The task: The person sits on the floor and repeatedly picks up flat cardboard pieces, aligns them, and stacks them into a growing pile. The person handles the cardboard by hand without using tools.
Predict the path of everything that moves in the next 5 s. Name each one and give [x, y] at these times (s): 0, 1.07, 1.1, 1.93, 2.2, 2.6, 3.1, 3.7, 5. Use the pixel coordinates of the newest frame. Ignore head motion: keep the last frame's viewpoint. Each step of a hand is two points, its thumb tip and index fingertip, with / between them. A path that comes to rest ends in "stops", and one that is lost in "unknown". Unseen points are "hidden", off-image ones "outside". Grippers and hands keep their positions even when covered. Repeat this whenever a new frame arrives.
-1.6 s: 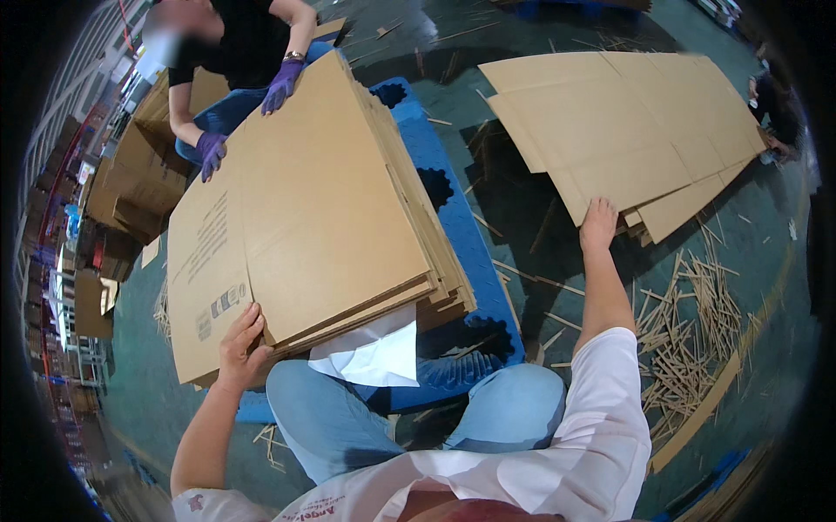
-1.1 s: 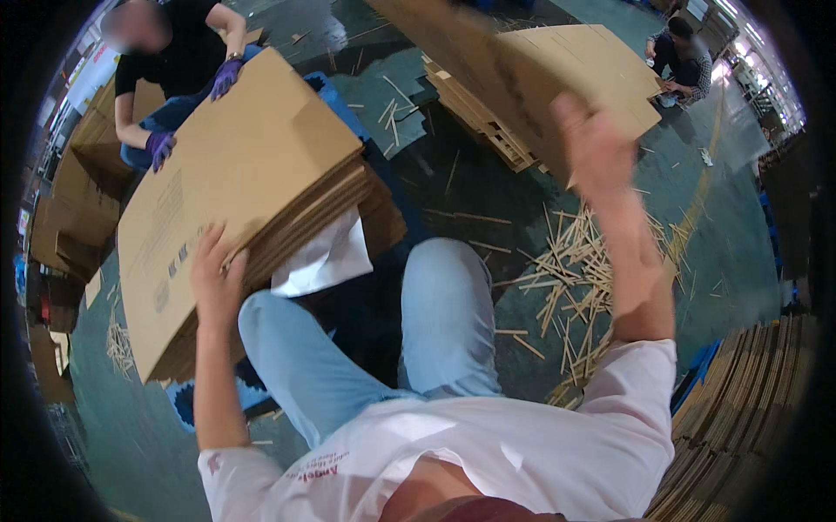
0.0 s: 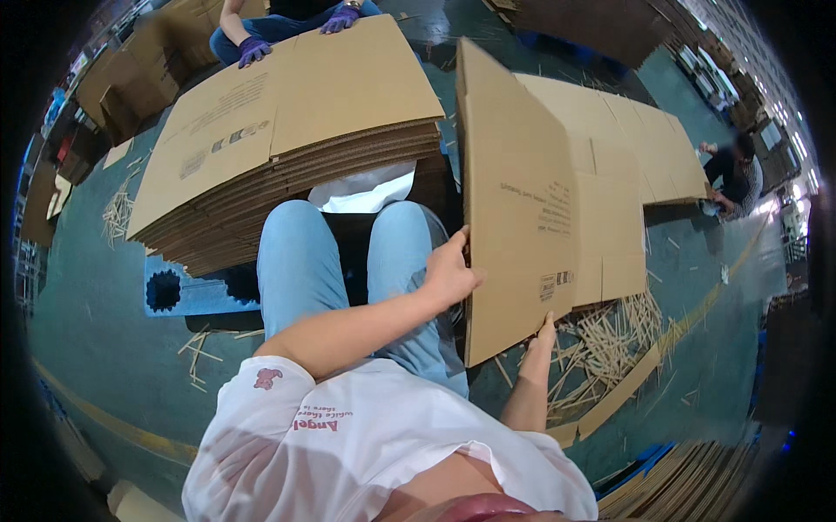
printed brown cardboard box blank: [542, 202] [348, 99] [329, 106] [305, 102] [299, 109] [273, 117] [309, 130] [310, 150] [276, 117]
left hand: [482, 270]/[473, 228] [153, 204]/[142, 181] [166, 204]/[156, 177] [289, 177]/[288, 164] [288, 181]/[287, 169] [286, 174]/[283, 157] [169, 163]/[161, 179] [146, 169]/[143, 184] [290, 186]/[292, 151]
right hand: [547, 310]/[537, 309] [269, 195]/[256, 210] [262, 199]/[251, 216] [560, 104]/[562, 109] [443, 75]/[440, 60] [367, 147]/[342, 125] [409, 53]/[424, 59] [421, 45]/[437, 59] [416, 63]/[427, 70]

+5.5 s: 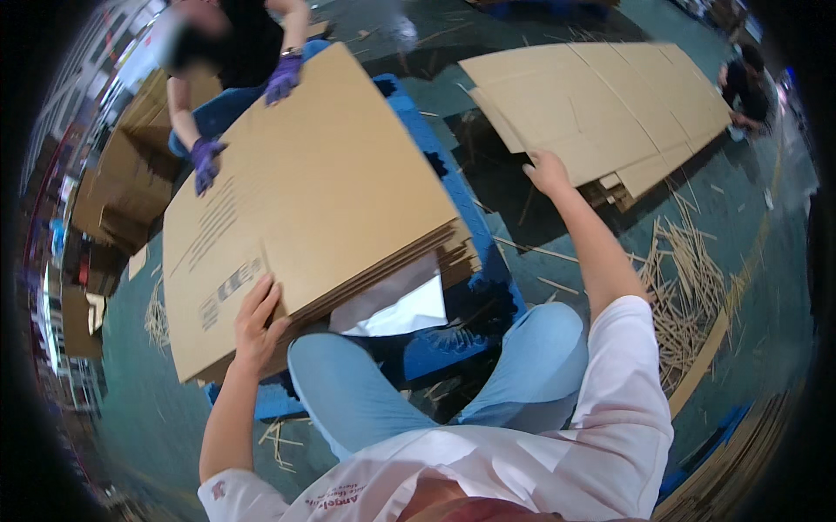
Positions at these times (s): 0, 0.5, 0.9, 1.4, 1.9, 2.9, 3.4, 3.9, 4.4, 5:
printed brown cardboard box blank: [607, 104] [596, 112] [629, 122] [716, 171] [604, 240] [609, 296] [622, 297] [371, 279] [287, 236] [290, 210]
left hand: [282, 323]/[276, 288] [274, 329]/[265, 297] [273, 316]/[268, 284] [572, 316]/[546, 276] [566, 376]/[527, 301] [550, 446]/[535, 403] [492, 476]/[499, 459] [296, 459]/[261, 436] [200, 410]/[186, 416] [292, 328]/[286, 309]
right hand: [525, 172]/[531, 159] [568, 189]/[573, 176] [615, 207]/[623, 189] unknown

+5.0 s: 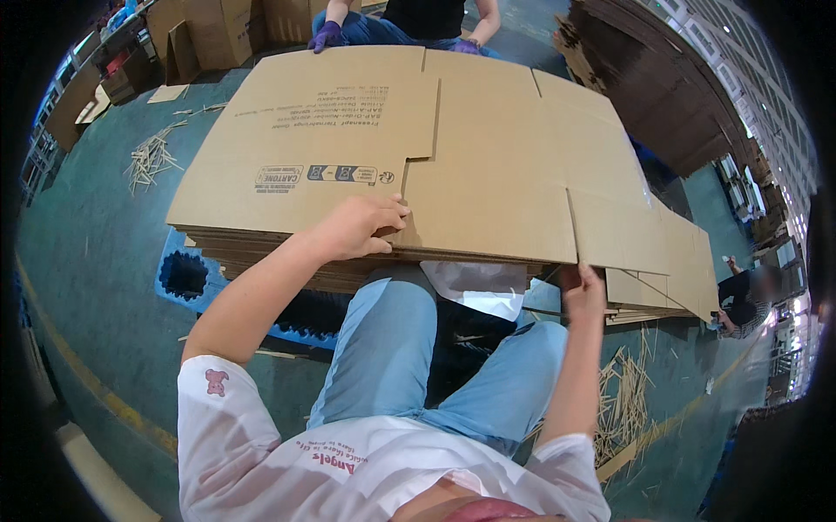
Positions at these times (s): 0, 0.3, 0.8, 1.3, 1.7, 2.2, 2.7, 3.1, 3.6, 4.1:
printed brown cardboard box blank: [418, 157] [409, 165] [374, 155] [378, 160] [395, 150] [400, 159] stops
printed brown cardboard box blank: [682, 264] [682, 264] [682, 264] [682, 264] [682, 264] [682, 264] [625, 228] [637, 234] [665, 273] [589, 325]
left hand: [388, 246]/[400, 227] [395, 250]/[397, 235] [401, 251]/[397, 232] [397, 252]/[396, 230] [396, 244]/[404, 211] [373, 244]/[393, 197] [362, 248]/[368, 205] [370, 245]/[376, 202] [556, 347]/[562, 301] [524, 441]/[534, 373]
right hand: [583, 262]/[578, 255] [631, 226]/[636, 214] [521, 238]/[492, 209] [443, 241]/[421, 220] [471, 259]/[453, 232] [581, 244]/[585, 231] [569, 252]/[576, 247] [597, 266]/[602, 262] unknown

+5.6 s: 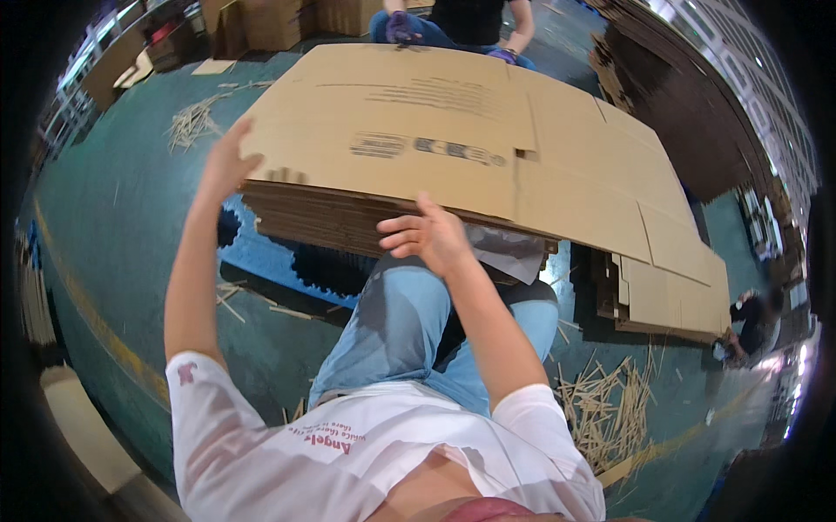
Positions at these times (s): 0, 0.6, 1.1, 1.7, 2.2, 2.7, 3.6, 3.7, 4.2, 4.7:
printed brown cardboard box blank: [464, 144] [467, 141] [423, 117] [422, 122] [426, 131] [422, 145] [446, 115] [466, 117] [532, 142] [532, 142]
printed brown cardboard box blank: [673, 298] [673, 298] [673, 298] [673, 298] [673, 298] [673, 298] [673, 298] [673, 298] [673, 298] [684, 232]
left hand: [268, 158]/[263, 122] [440, 203]/[462, 184] [430, 194]/[439, 175] [317, 112]/[304, 111] [261, 95]/[259, 110] [257, 97]/[241, 111] [437, 198]/[452, 166] [432, 196]/[448, 166] [425, 191]/[420, 159] [420, 190]/[410, 157]
right hand: [426, 196]/[401, 206] [681, 276]/[672, 263] [508, 189]/[500, 177] [559, 143]/[572, 144] [572, 123]/[580, 135] [566, 130]/[575, 143] [552, 135]/[562, 133] [559, 145]/[566, 137] [615, 326]/[626, 331] [624, 277]/[622, 279]

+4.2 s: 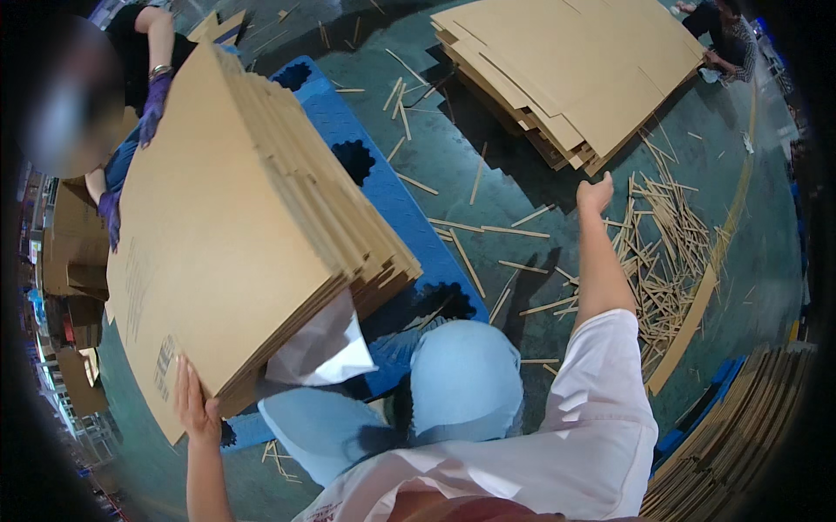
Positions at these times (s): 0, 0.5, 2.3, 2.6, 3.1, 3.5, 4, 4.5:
printed brown cardboard box blank: [581, 63] [568, 48] [116, 385] [148, 395] [151, 352] [142, 320] [149, 332] [151, 324]
left hand: [216, 398]/[190, 365] [214, 401]/[187, 370] [226, 377]/[206, 357] [221, 384]/[204, 370] [288, 489]/[281, 478] [210, 391]/[190, 366] [224, 393]/[215, 392] [228, 396]/[215, 398]
right hand: [585, 178]/[603, 170] [546, 118]/[545, 121] [187, 464]/[180, 437] [226, 453]/[240, 456] [238, 448]/[244, 439] [447, 222]/[441, 203] [202, 178]/[168, 132] [251, 337]/[205, 339]

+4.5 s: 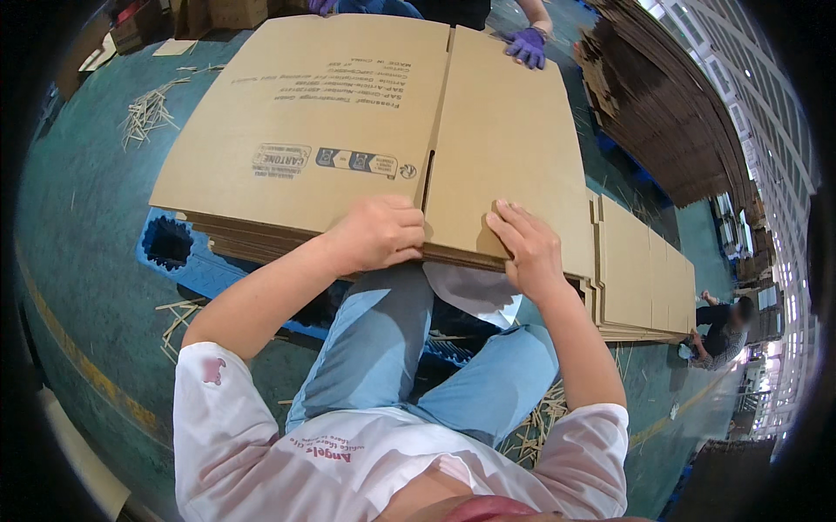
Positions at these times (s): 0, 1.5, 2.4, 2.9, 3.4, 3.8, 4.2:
printed brown cardboard box blank: [392, 133] [412, 147] [386, 130] stops
printed brown cardboard box blank: [643, 271] [643, 271] [602, 223] [631, 258] [672, 297] [596, 341] [587, 346]
left hand: [415, 254]/[412, 244] [402, 258]/[419, 233] [395, 258]/[406, 231] [404, 246]/[420, 221] [550, 378]/[555, 332] [521, 411]/[529, 361] [528, 424]/[550, 375]
right hand: [515, 251]/[495, 219] [561, 157]/[564, 152] [550, 252]/[558, 243] [605, 294]/[611, 288] [751, 372]/[747, 363] [617, 412]/[614, 397] [569, 416]/[567, 401]

